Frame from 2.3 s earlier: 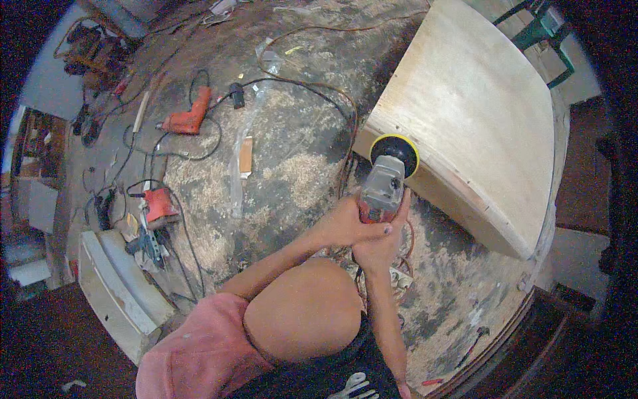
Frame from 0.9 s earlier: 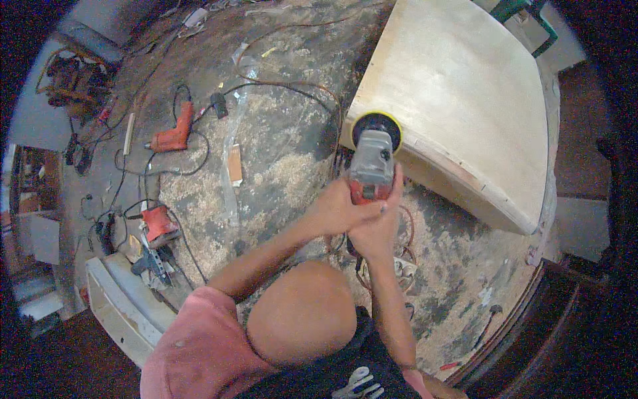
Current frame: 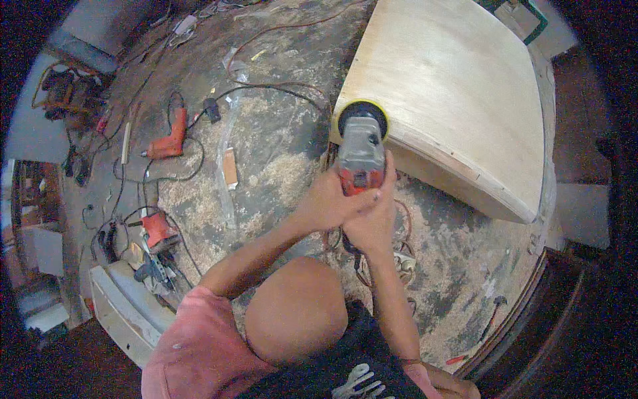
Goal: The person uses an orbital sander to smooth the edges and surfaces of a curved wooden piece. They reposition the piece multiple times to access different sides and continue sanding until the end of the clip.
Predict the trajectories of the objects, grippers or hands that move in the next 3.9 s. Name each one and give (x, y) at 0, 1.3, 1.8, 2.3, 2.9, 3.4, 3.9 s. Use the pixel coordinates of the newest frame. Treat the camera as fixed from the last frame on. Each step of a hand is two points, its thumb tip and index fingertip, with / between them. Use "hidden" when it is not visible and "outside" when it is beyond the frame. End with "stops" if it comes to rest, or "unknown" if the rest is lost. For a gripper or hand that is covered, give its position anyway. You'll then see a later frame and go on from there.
red and grey power sander with yellow-rimmed disc: (362, 175) (416, 182) (427, 189) (424, 187) (403, 170) (458, 204) (521, 253)
left hand: (379, 200)/(363, 181) (422, 202)/(407, 189) (430, 210)/(413, 191) (427, 206)/(411, 196) (410, 190)/(387, 186) (465, 224)/(442, 221) (398, 156)/(422, 117)
right hand: (343, 198)/(395, 158) (380, 196)/(436, 164) (394, 199)/(446, 177) (391, 197)/(444, 170) (377, 187)/(423, 157) (436, 213)/(474, 202) (510, 249)/(528, 244)

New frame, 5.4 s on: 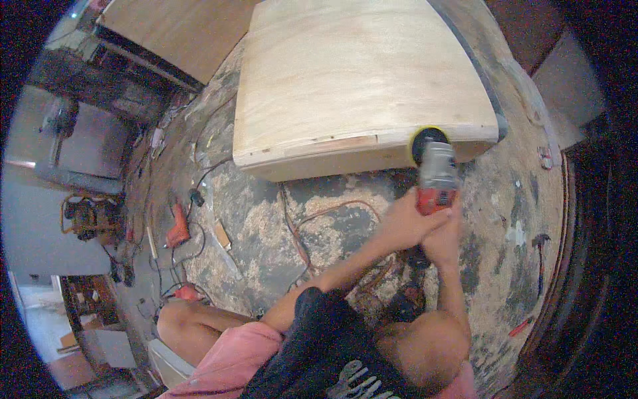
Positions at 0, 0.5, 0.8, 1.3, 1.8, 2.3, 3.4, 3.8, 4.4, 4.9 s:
red and grey power sander with yellow-rimmed disc: (436, 195) (346, 180) (451, 185) (430, 185) (453, 180) (464, 173) (361, 179) (444, 188) (392, 197) (367, 200)
left hand: (442, 213)/(425, 200) (364, 194)/(357, 182) (465, 200)/(447, 192) (454, 200)/(433, 191) (466, 196)/(444, 181) (474, 191)/(455, 179) (382, 190)/(375, 191) (456, 205)/(437, 189) (414, 213)/(397, 201) (392, 213)/(381, 201)
right hand: (412, 212)/(442, 177) (351, 213)/(375, 158) (442, 203)/(476, 169) (426, 204)/(457, 166) (442, 195)/(475, 163) (448, 190)/(481, 159) (367, 207)/(390, 157) (427, 207)/(462, 172) (387, 218)/(418, 175) (366, 223)/(394, 175)

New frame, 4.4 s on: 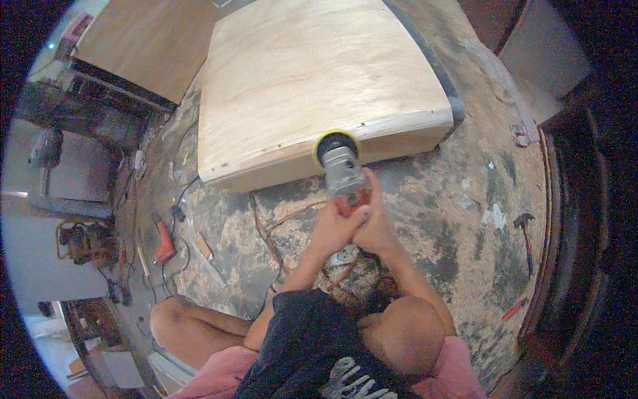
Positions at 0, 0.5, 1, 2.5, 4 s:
red and grey power sander with yellow-rimmed disc: (348, 195) (323, 200) (402, 187) (427, 162) (331, 169)
left hand: (370, 208)/(356, 198) (348, 211)/(340, 199) (405, 207)/(390, 191) (439, 174)/(427, 177) (344, 175)/(343, 180)
right hand: (343, 216)/(371, 170) (324, 222)/(347, 173) (376, 210)/(412, 170) (410, 182)/(431, 140) (320, 190)/(353, 147)

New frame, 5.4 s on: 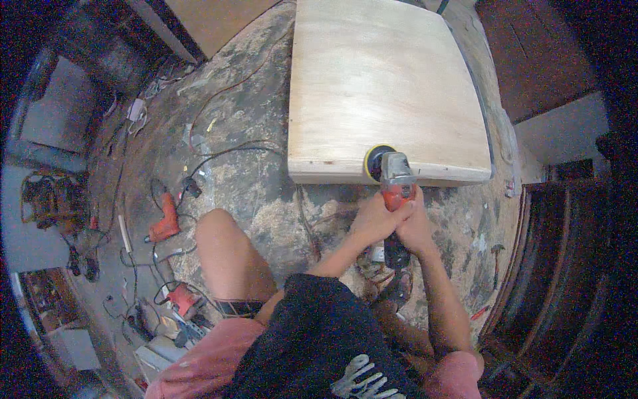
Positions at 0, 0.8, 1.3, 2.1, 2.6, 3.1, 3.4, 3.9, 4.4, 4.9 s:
red and grey power sander with yellow-rimmed disc: (398, 196) (359, 200) (351, 200) (369, 205) (391, 204) (453, 201) (357, 204) (375, 206) (384, 204) (392, 200)
left hand: (411, 203)/(394, 198) (369, 211)/(363, 211) (366, 214)/(361, 211) (370, 214)/(366, 208) (403, 215)/(394, 211) (458, 214)/(447, 203) (366, 221)/(359, 215) (377, 219)/(368, 213) (385, 217)/(376, 211) (395, 218)/(389, 206)
right hand: (389, 208)/(414, 180) (346, 214)/(377, 182) (342, 218)/(373, 184) (347, 216)/(380, 183) (384, 216)/(407, 187) (441, 211)/(456, 194) (351, 221)/(376, 186) (354, 220)/(381, 189) (368, 215)/(399, 187) (376, 213)/(404, 191)

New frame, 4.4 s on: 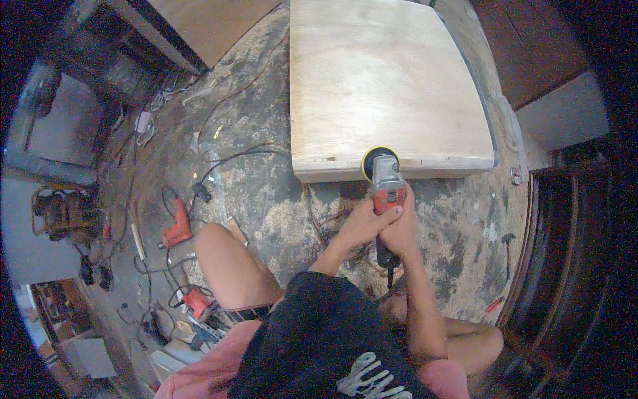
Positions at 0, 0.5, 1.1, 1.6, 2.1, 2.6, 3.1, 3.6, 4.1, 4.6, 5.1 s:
red and grey power sander with yellow-rimmed disc: (389, 198) (396, 193) (533, 249) (495, 259) (476, 262) (451, 266) (450, 265) (447, 266) (444, 266) (455, 273) hidden
left hand: (390, 210)/(382, 205) (401, 210)/(395, 200) (400, 209)/(407, 173) (475, 299)/(469, 276) (444, 276)/(461, 249) (406, 166)/(425, 147) (409, 167)/(427, 146) (459, 168)/(482, 162) (391, 180)/(416, 161) (286, 146)/(277, 129) (326, 170)/(302, 148)
right hand: (373, 209)/(402, 179) (381, 206)/(408, 183) (546, 251)/(532, 241) (510, 266)/(500, 251) (472, 246)/(464, 247) (452, 262)/(446, 260) (449, 261)/(442, 260) (445, 262)/(438, 260) (442, 258)/(434, 270) (448, 259)/(445, 271) unknown

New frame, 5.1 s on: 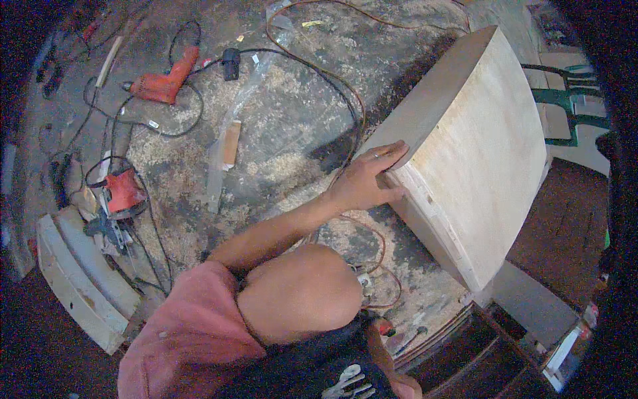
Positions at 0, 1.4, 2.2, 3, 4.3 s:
red and grey power sander with yellow-rimmed disc: hidden (386, 327) (389, 329) (373, 322) (370, 317)
left hand: (403, 192)/(403, 147) (400, 178)/(400, 150) (404, 183)/(404, 152) (386, 169)/(400, 131) (359, 148)/(356, 142)

